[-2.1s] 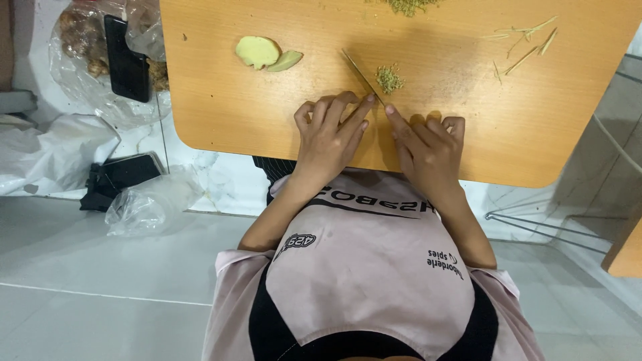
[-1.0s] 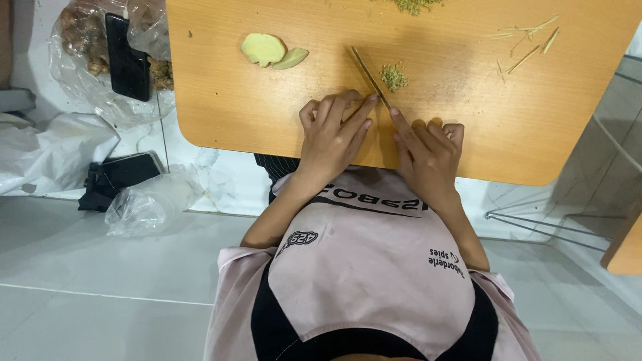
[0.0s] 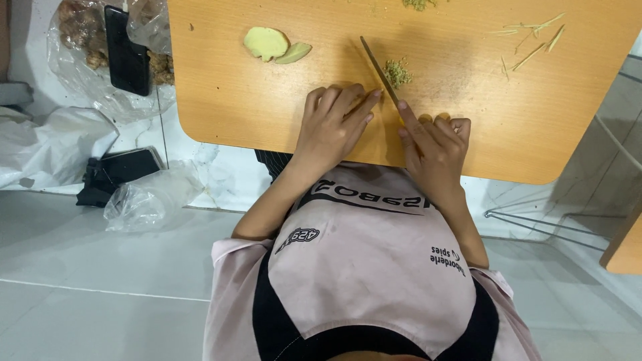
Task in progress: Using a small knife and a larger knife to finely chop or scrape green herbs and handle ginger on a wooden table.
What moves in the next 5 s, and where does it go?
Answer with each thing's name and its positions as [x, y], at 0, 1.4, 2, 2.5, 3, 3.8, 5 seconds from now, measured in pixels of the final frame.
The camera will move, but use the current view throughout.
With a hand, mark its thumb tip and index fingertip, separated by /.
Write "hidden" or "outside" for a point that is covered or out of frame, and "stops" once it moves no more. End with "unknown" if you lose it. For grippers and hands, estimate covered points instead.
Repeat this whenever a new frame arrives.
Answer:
yellow-handled knife: [392, 92] [392, 86] [386, 93] [383, 95] [396, 95] [395, 99] [401, 120]
right hand: [403, 121]/[398, 100] [399, 117]/[400, 96] [395, 124]/[394, 102] [396, 125]/[391, 103] [407, 125]/[403, 104] [406, 124]/[397, 124] [411, 143]/[406, 123]

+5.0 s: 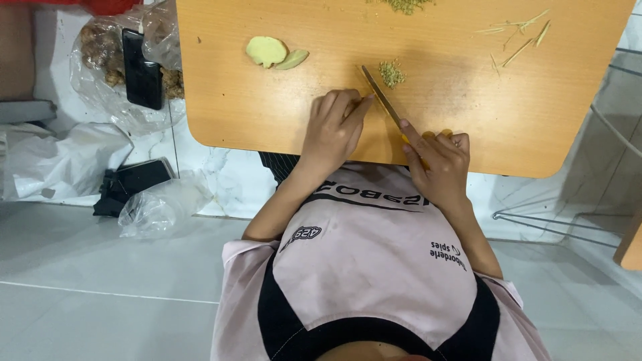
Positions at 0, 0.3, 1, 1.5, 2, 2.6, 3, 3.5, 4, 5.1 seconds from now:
yellow-handled knife: [396, 117] [396, 117] [395, 119] [395, 119] [395, 119] [383, 95] [392, 102] [400, 109] [395, 112] [391, 92]
left hand: [359, 106]/[373, 97] [364, 106]/[374, 92] [354, 107]/[371, 91] [367, 109]/[376, 90] [373, 109]/[376, 90] [379, 114]/[377, 94] [375, 109]/[377, 86] [368, 105]/[375, 84] [368, 103]/[375, 86] [360, 107]/[377, 88]
right hand: [408, 140]/[401, 120] [409, 141]/[401, 121] [408, 142]/[400, 123] [407, 142]/[399, 123] [407, 142]/[398, 123] [393, 119]/[383, 98] [403, 128]/[396, 107] [411, 135]/[403, 113] [406, 139]/[398, 117] [400, 117]/[394, 96]

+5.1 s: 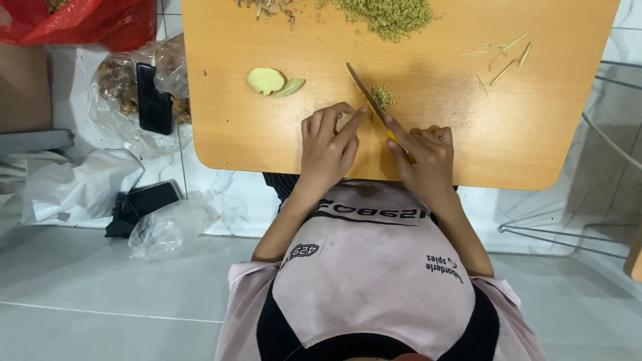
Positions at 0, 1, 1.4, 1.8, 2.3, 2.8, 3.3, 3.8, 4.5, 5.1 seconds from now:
yellow-handled knife: [381, 113] [375, 119] [372, 108] [378, 114] [377, 117] [369, 106] [377, 118] [379, 122] [372, 103] [375, 118]
right hand: [391, 136]/[384, 117] [387, 143]/[374, 123] [385, 132]/[372, 111] [390, 139]/[380, 118] [389, 142]/[379, 123] [379, 128]/[370, 108] [388, 143]/[379, 123] [389, 145]/[380, 125] [382, 127]/[375, 108] [387, 142]/[377, 122]

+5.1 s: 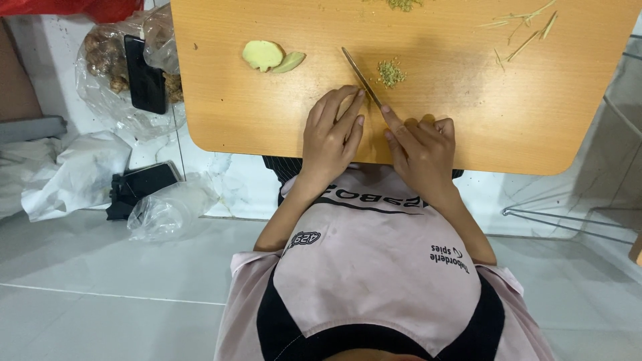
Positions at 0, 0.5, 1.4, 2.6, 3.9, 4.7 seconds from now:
yellow-handled knife: [378, 101] [371, 90] [373, 96] [376, 98] [374, 99] [426, 95]
left hand: [361, 114]/[367, 91] [365, 112]/[368, 92] [363, 109]/[367, 90] [358, 112]/[365, 95] [364, 112]/[368, 94] [366, 92]/[362, 92]
right hand: [391, 127]/[381, 105] [386, 115]/[374, 94] [388, 121]/[377, 97] [385, 125]/[378, 102] [388, 125]/[377, 105] [429, 127]/[435, 100]

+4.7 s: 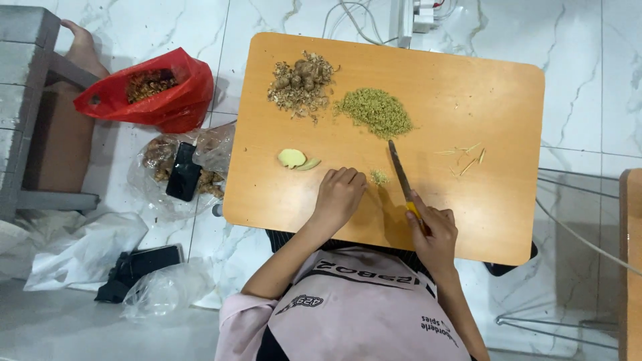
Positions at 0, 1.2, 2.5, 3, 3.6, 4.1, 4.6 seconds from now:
yellow-handled knife: [406, 189] [457, 197] [500, 208] [496, 206] [496, 203] stops
thin ginger strip: [446, 152] hidden hidden hidden hidden hidden [486, 144]
left hand: [365, 185]/[362, 185] [393, 169]/[403, 167] [452, 140]/[459, 145] [455, 138]/[466, 131] [468, 145]/[470, 139] [471, 137]/[471, 138] [484, 139]/[482, 141]
right hand: [410, 211]/[413, 192] [446, 220]/[464, 201] [480, 224]/[503, 214] [478, 223]/[500, 212] stops

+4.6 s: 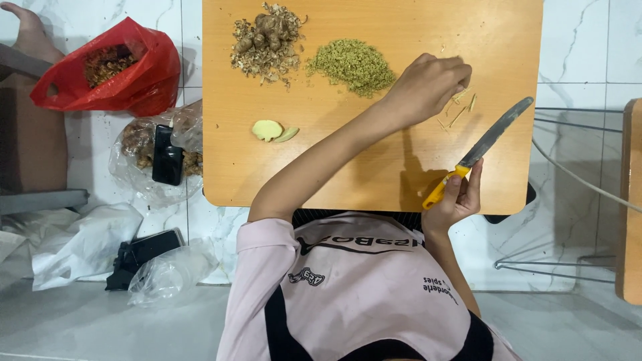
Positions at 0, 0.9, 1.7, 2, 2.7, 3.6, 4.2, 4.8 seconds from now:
yellow-handled knife: [475, 153] [358, 164] [346, 167] [344, 166] [342, 158] [346, 163] [342, 154] [340, 156]
thin ginger strip: [462, 90] [319, 160] [329, 161] hidden hidden hidden hidden hidden
left hand: [460, 85]/[459, 88] [322, 165]/[320, 164] [327, 162]/[328, 160] [325, 163]/[327, 157] [330, 167]/[335, 154] [330, 173]/[332, 158] [329, 173]/[332, 160] [331, 174]/[337, 156]
right hand: [457, 176]/[480, 160] [367, 183]/[365, 166] [361, 183]/[349, 169] [361, 182]/[347, 171] [356, 175]/[344, 162] [359, 180]/[348, 165] [355, 171]/[345, 157] [355, 174]/[342, 160]

